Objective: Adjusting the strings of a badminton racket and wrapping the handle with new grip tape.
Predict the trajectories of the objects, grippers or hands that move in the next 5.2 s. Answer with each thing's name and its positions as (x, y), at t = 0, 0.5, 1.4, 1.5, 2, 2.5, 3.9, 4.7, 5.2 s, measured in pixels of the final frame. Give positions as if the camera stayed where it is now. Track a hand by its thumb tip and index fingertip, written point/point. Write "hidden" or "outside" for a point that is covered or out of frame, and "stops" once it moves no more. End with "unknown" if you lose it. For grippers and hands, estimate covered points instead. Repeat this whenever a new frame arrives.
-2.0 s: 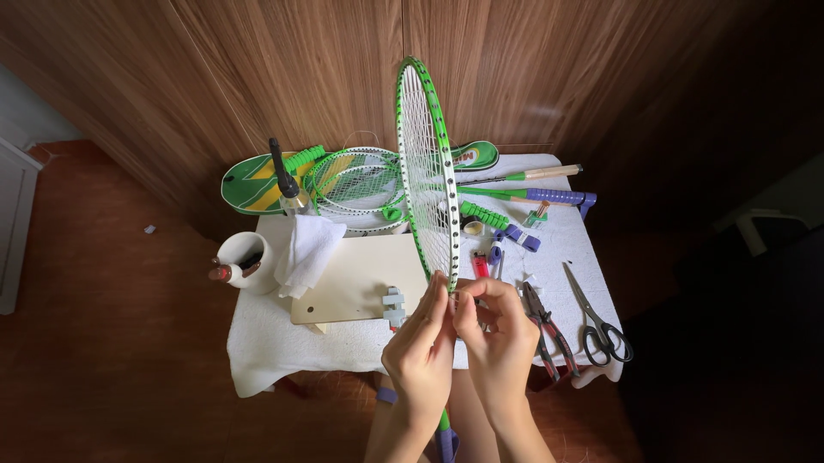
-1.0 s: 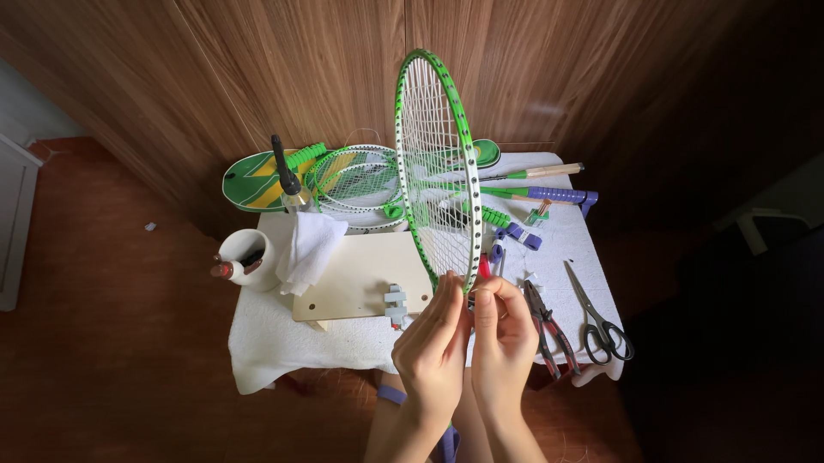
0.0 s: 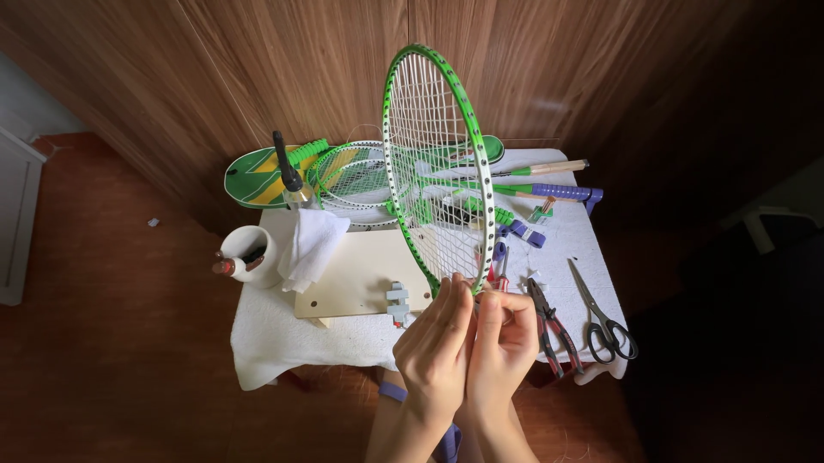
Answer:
green and white badminton racket: (443, 216) (444, 217) (448, 216) (447, 216) (449, 217) (447, 216) (456, 217) (467, 221) (464, 217)
right hand: (492, 300)/(485, 303) (485, 301)/(490, 302) (489, 300)/(497, 292) (488, 299)/(496, 291) (487, 298)/(490, 292) (491, 297)/(496, 295) (479, 305)/(482, 299) (492, 301)/(491, 293) (492, 297)/(492, 285)

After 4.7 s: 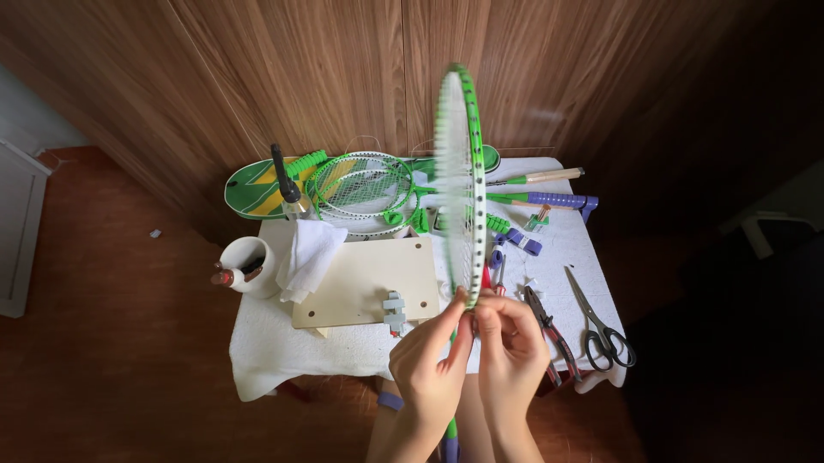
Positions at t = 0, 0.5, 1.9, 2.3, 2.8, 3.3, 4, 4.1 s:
green and white badminton racket: (461, 229) (458, 225) (443, 226) (446, 228) (454, 228) (461, 226) (439, 221) (449, 221)
left hand: (464, 316)/(457, 295) (464, 300)/(459, 284) (443, 293)/(434, 266) (450, 291)/(437, 267) (453, 288)/(439, 262) (457, 282)/(442, 252) (465, 285)/(465, 275) (465, 284)/(465, 277)
right hand: (487, 308)/(485, 300) (487, 304)/(487, 292) (502, 296)/(527, 284) (510, 284)/(517, 282) (530, 286)/(518, 283) (530, 277)/(508, 267) (496, 284)/(489, 286) (489, 289)/(482, 290)

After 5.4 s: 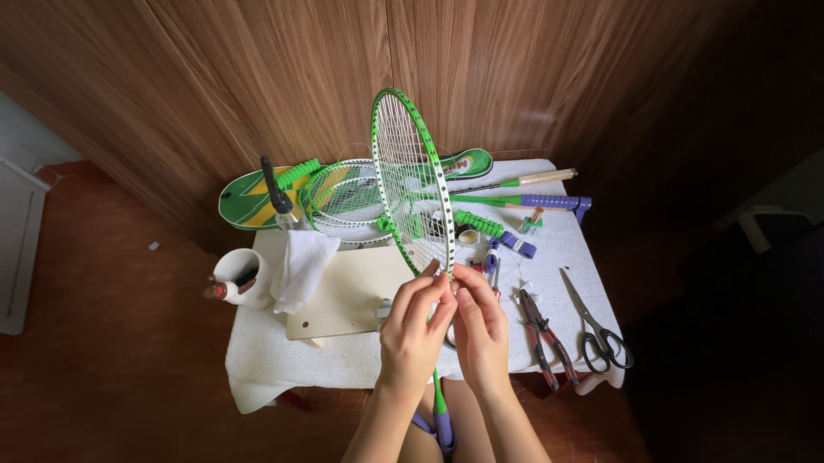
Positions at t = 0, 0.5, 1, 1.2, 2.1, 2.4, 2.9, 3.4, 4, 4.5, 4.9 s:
green and white badminton racket: (421, 228) (423, 227) (419, 230) (418, 229) (424, 230) (423, 231) (419, 233) (416, 230) (418, 233) (402, 234) (395, 237)
left hand: (449, 290)/(442, 279) (446, 294)/(435, 283) (444, 294)/(432, 284) (445, 300)/(436, 293) (438, 295)/(431, 283) (438, 293)/(430, 284) (435, 295)/(432, 281) (440, 303)/(437, 280) stops

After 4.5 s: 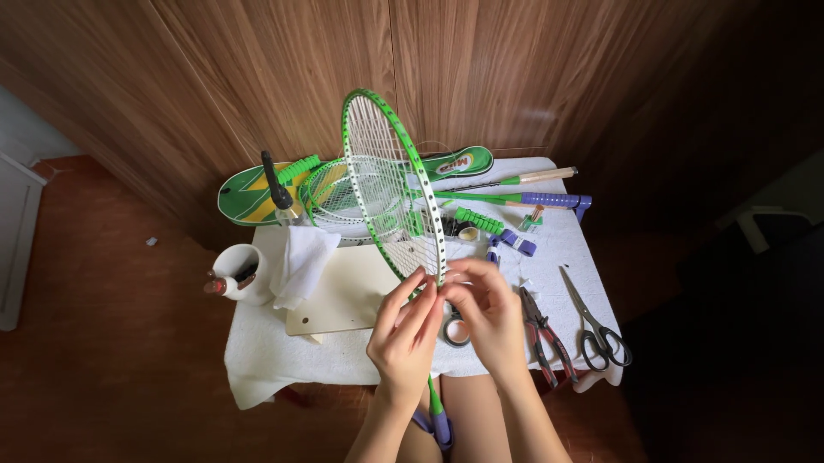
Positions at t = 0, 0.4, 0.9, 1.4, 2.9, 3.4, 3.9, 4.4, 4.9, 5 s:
black-handled scissors: (594, 325) (594, 325) (594, 325) (594, 319) (575, 335) (471, 360) (461, 354) (510, 348) (580, 322) (581, 324)
left hand: (439, 297)/(430, 281) (442, 296)/(437, 281) (439, 291)/(429, 274) (438, 278)/(433, 262) (446, 278)/(441, 262) (449, 290)/(447, 277) (446, 302)/(447, 281) (450, 295)/(448, 283) (366, 311)/(357, 293) (346, 304)/(341, 280)
right hand: (455, 283)/(456, 265) (461, 280)/(461, 279) (479, 273)/(467, 261) (572, 345)/(583, 340) (569, 363)/(564, 358) (469, 402)/(453, 391) (451, 378)/(453, 367) (505, 351)/(506, 345) (585, 340)/(609, 326) (581, 338)/(604, 324)

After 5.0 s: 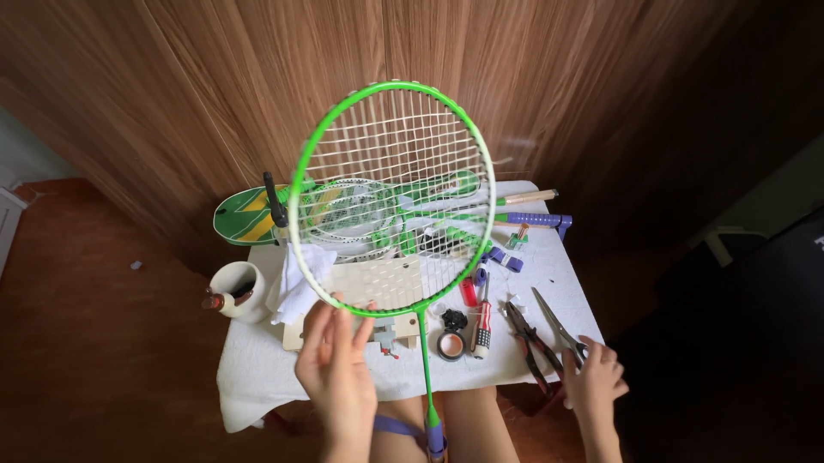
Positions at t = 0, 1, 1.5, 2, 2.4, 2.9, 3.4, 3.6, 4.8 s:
green and white badminton racket: (399, 250) (424, 239) (537, 185) (556, 202) (525, 212) (535, 213) (467, 250) (447, 240) (332, 243)
black-handled scissors: (565, 338) (572, 360) stops
purple grip tape strip: (399, 427) (399, 427) (399, 427) (471, 418) outside outside (423, 459) (420, 457) hidden
left hand: (342, 319)/(337, 297) (428, 344)/(416, 309) (428, 369)/(434, 347) (469, 421)/(496, 403) (482, 412)/(497, 404) (478, 454)/(473, 378) (430, 334)/(455, 318) (429, 311)/(456, 305) (375, 287)/(375, 278)
right hand: (566, 354)/(587, 340) (425, 425)/(421, 411) (484, 354)/(470, 353) (533, 252)/(501, 226) (527, 245)/(476, 224) (521, 230)/(491, 204) (436, 324)/(436, 295) (461, 346)/(436, 318) unknown

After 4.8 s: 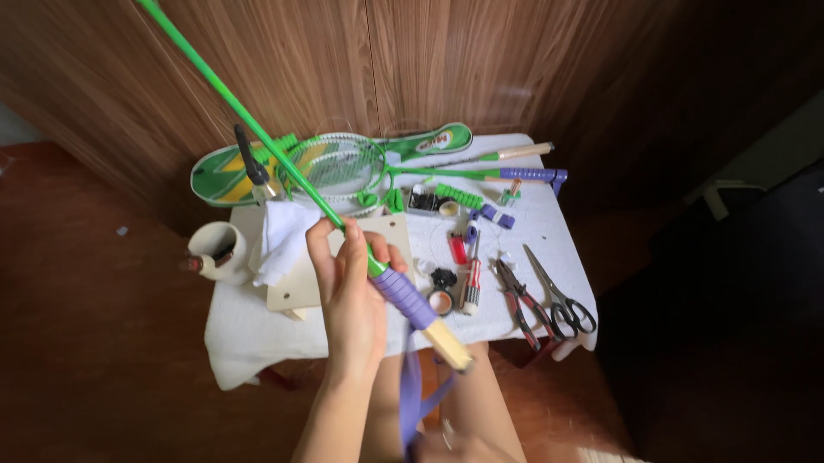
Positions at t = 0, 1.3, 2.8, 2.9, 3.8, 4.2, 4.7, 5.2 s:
green and white badminton racket: (306, 188) (326, 205) (328, 209) (341, 209) (382, 195) (383, 181) (370, 163) (380, 178)
purple grip tape strip: hidden (494, 363) (420, 341) (423, 329) (422, 299) (429, 308) (446, 305) (437, 311)
left hand: (353, 234)/(354, 225) (341, 255)/(356, 250) (333, 247)/(360, 248) (340, 241)/(367, 242) (405, 221)/(411, 226) (410, 224)/(420, 226) (418, 224)/(419, 212) (404, 209)/(408, 235)

